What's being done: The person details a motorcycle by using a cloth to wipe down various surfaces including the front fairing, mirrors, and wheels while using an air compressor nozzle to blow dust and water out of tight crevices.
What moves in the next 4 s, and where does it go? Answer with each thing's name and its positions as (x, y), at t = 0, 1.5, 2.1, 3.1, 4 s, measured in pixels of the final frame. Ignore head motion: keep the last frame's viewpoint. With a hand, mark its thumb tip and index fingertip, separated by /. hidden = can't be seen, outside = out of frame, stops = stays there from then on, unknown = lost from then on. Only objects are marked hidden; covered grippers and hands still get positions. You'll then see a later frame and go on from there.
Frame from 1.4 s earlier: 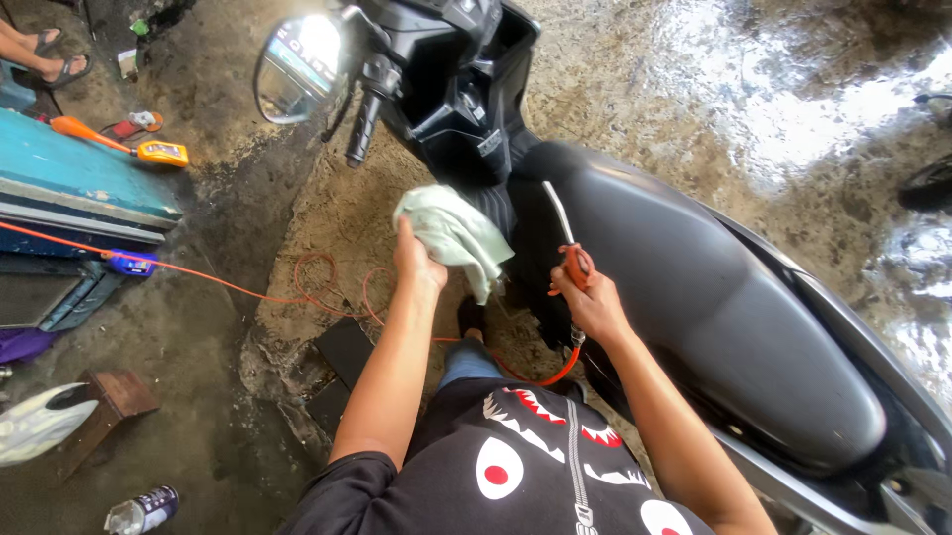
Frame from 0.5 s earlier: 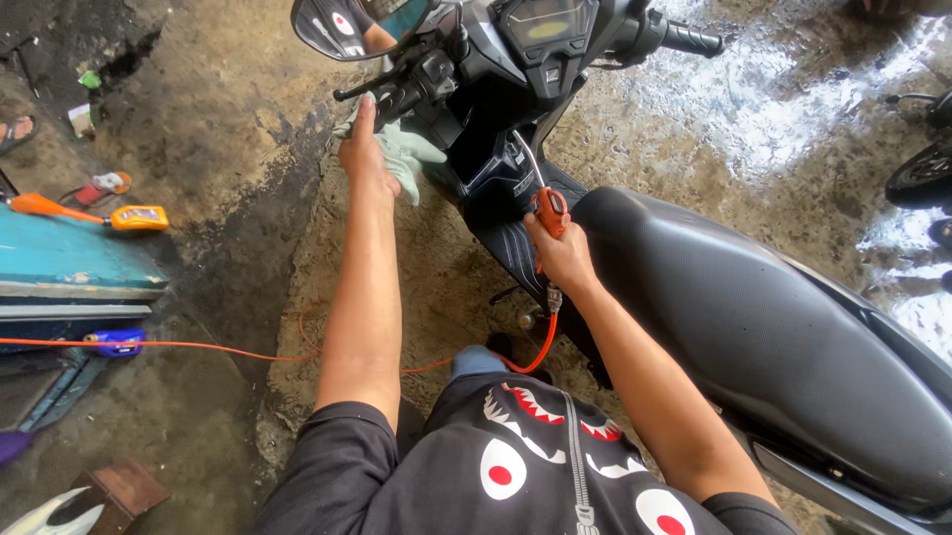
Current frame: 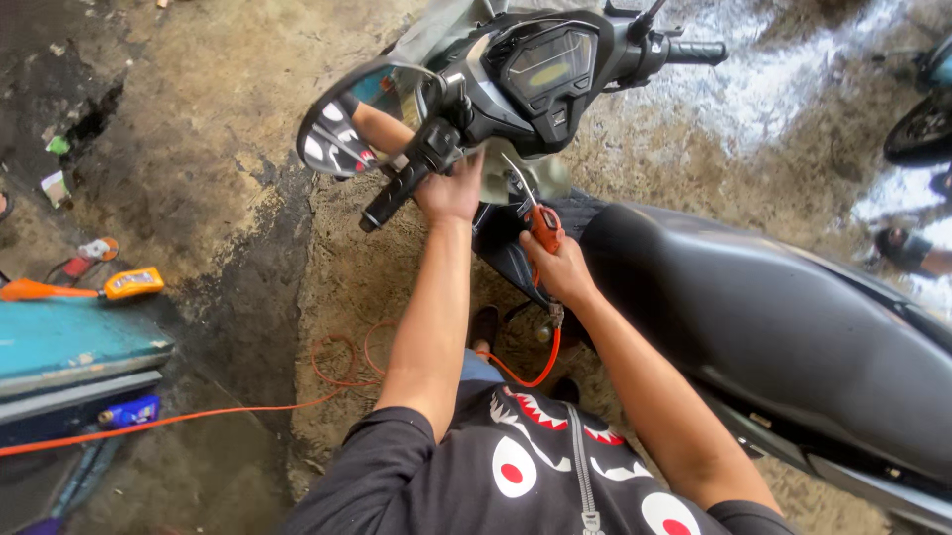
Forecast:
light green wiping cloth: (503, 175) (712, 147) (651, 224) (659, 181) (600, 196)
orange air blow gun with hose: (544, 229) (760, 207) (718, 137) (717, 216) (645, 241)
left hand: (418, 151)/(437, 130) (694, 138)/(705, 142) (643, 193)/(643, 193) (649, 187)/(653, 192) (565, 173)/(576, 179)
right hand: (521, 238)/(524, 233) (738, 200)/(725, 219) (703, 147)/(702, 160) (696, 223)/(700, 219) (619, 258)/(632, 257)

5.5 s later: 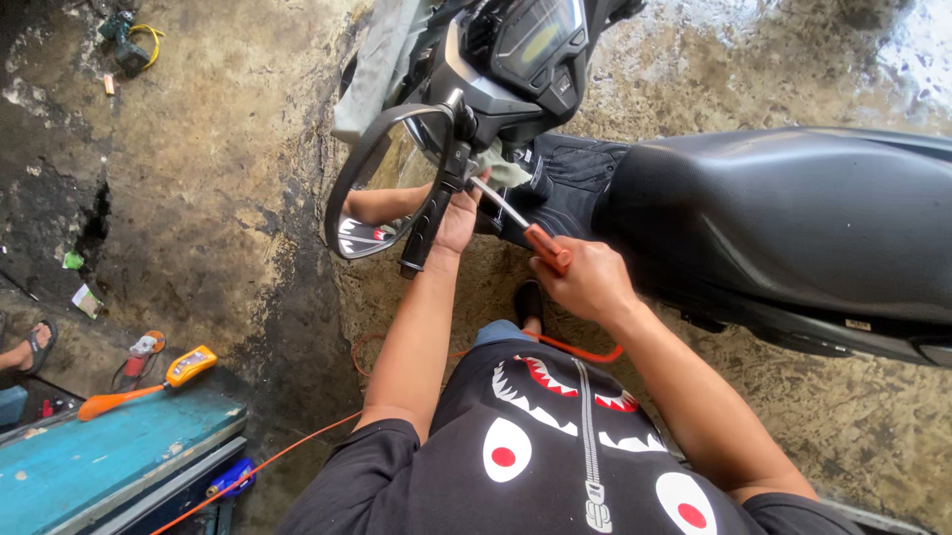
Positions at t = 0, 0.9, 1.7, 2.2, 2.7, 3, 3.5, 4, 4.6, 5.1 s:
light green wiping cloth: (501, 169) (508, 173) (503, 176) (490, 135) (480, 133) (511, 154) (476, 174) (444, 192) (429, 209) (498, 167)
orange air blow gun with hose: (546, 248) (527, 200) (550, 201) (574, 141) (547, 147) (540, 138) (523, 182) (505, 189) (495, 192) (538, 205)
left hand: (447, 170)/(457, 155) (461, 174)/(482, 159) (463, 173)/(487, 160) (473, 140)/(494, 131) (458, 131)/(482, 124) (441, 172)/(470, 132) (428, 182)/(451, 152) (411, 208)/(415, 197) (422, 218)/(416, 190) (506, 200)/(511, 184)
right hand: (531, 259)/(544, 250) (510, 214)/(528, 217) (527, 216)/(547, 198) (549, 165)/(562, 141) (524, 167)/(532, 169) (515, 160)/(523, 164) (501, 204)/(512, 194) (493, 207)/(505, 214) (489, 213)/(502, 219) (521, 216)/(529, 228)

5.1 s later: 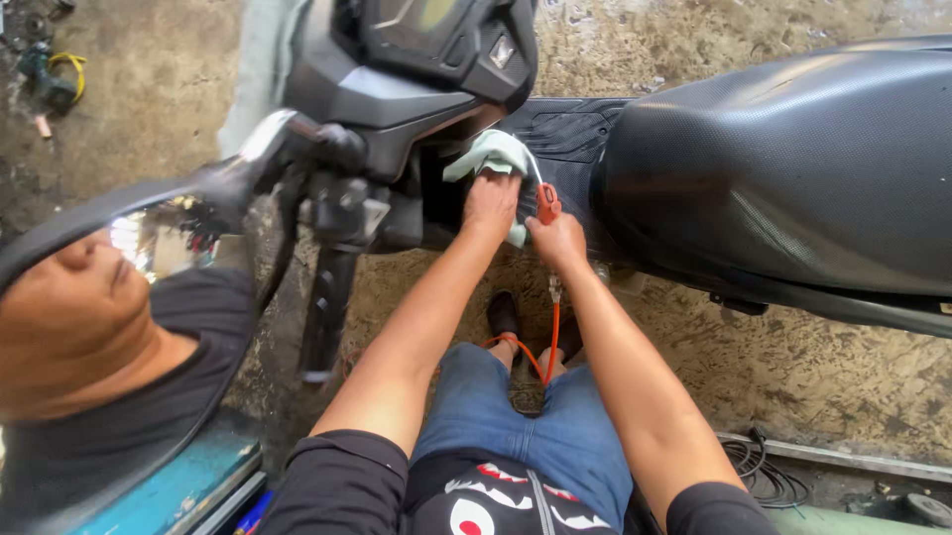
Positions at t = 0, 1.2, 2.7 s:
light green wiping cloth: (491, 159) (530, 148) (517, 217)
orange air blow gun with hose: (547, 205) (575, 235) (514, 263)
left hand: (506, 199)/(509, 178) (570, 157)/(563, 157) (516, 236)/(518, 236)
right hand: (529, 222)/(540, 234) (559, 233)/(561, 236) (499, 275)/(510, 265)

